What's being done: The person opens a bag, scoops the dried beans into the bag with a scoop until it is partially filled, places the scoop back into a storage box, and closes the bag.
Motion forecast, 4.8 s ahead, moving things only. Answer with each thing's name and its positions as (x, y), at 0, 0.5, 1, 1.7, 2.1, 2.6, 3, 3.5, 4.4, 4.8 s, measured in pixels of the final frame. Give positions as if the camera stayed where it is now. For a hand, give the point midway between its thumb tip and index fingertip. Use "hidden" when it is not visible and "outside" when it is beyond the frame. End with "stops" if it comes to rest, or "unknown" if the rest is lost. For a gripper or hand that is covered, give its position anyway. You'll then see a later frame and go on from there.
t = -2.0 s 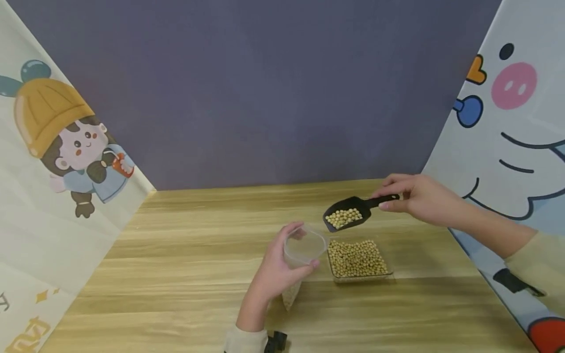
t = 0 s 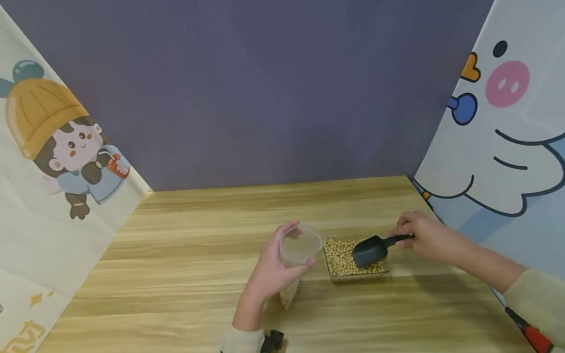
black plastic scoop: (373, 250) (358, 257) (354, 258) (354, 257) (350, 261) (351, 255) (361, 228) (329, 224) (371, 228) (371, 245)
right hand: (397, 244) (380, 256) (376, 260) (375, 258) (372, 259) (375, 255) (389, 226) (357, 213) (393, 215) (394, 237)

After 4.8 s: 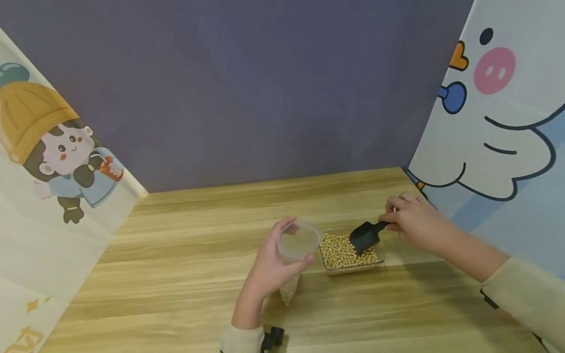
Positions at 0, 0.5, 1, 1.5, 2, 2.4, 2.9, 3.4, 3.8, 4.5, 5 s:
black plastic scoop: (366, 236) (353, 242) (346, 245) (348, 240) (339, 208) (304, 213) (322, 207) (369, 222) (359, 232) (348, 237) (342, 240)
clear plastic bag with round rim: (295, 258) (287, 257) (282, 258) stops
left hand: (307, 240) (297, 240) (291, 241) stops
right hand: (388, 228) (375, 239) (367, 245) (372, 236) (367, 203) (331, 202) (350, 194) (392, 212) (380, 225) (370, 234) (363, 238)

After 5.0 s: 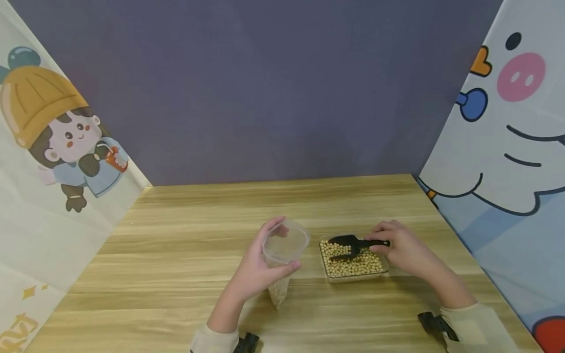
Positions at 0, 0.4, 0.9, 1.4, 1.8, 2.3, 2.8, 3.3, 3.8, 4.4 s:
black plastic scoop: (349, 247) (348, 249) (349, 253) (348, 253) (349, 254) (347, 253) (345, 253) (346, 254) (357, 237) (317, 219)
right hand: (370, 245) (371, 247) (370, 249) (370, 252) (370, 251) (368, 252) (368, 252) (369, 252) (379, 235) (345, 206)

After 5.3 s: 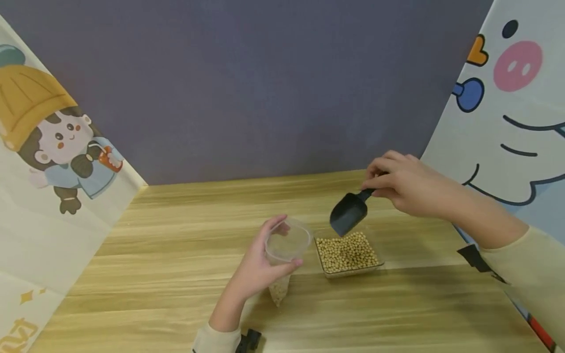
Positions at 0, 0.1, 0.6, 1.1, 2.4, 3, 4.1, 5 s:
black plastic scoop: (350, 212) (364, 218) (371, 223) (354, 230) (370, 246) (359, 255) (366, 248) (348, 254)
right hand: (371, 195) (379, 198) (382, 215) (363, 222) (389, 234) (383, 255) (390, 245) (370, 252)

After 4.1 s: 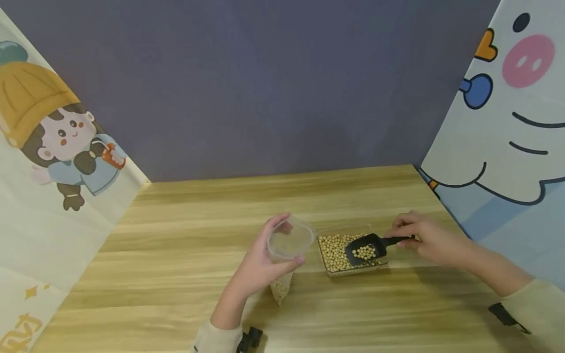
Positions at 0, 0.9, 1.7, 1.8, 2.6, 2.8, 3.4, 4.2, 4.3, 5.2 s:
black plastic scoop: (369, 248) (350, 253) (361, 228) (359, 219) (313, 217) (317, 217) (377, 232) (357, 240) (354, 241) (350, 245)
right hand: (394, 245) (373, 252) (389, 226) (389, 217) (341, 205) (346, 204) (398, 220) (379, 236) (376, 238) (373, 241)

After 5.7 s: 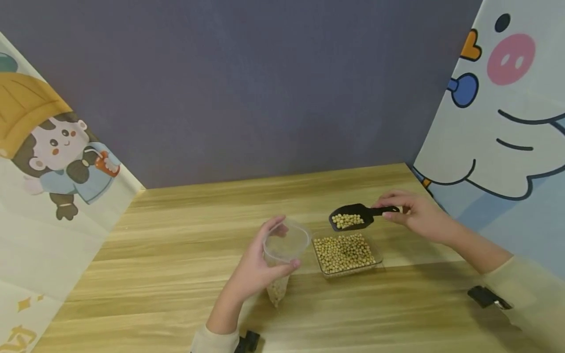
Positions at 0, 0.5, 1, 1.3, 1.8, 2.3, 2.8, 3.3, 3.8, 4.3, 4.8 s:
black plastic scoop: (355, 217) (325, 210) (304, 223) (303, 225) (320, 212) (370, 233) (363, 247) (349, 255) (343, 256) (342, 251) (342, 251)
right hand: (382, 211) (355, 201) (330, 208) (328, 209) (349, 197) (388, 218) (385, 235) (373, 253) (368, 254) (368, 250) (368, 249)

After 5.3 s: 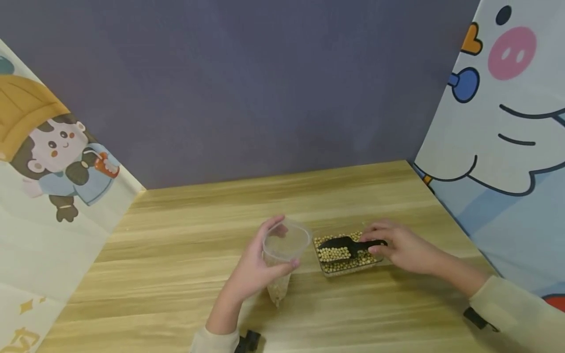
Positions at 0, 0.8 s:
black plastic scoop: (342, 249) (347, 232)
right hand: (368, 248) (374, 230)

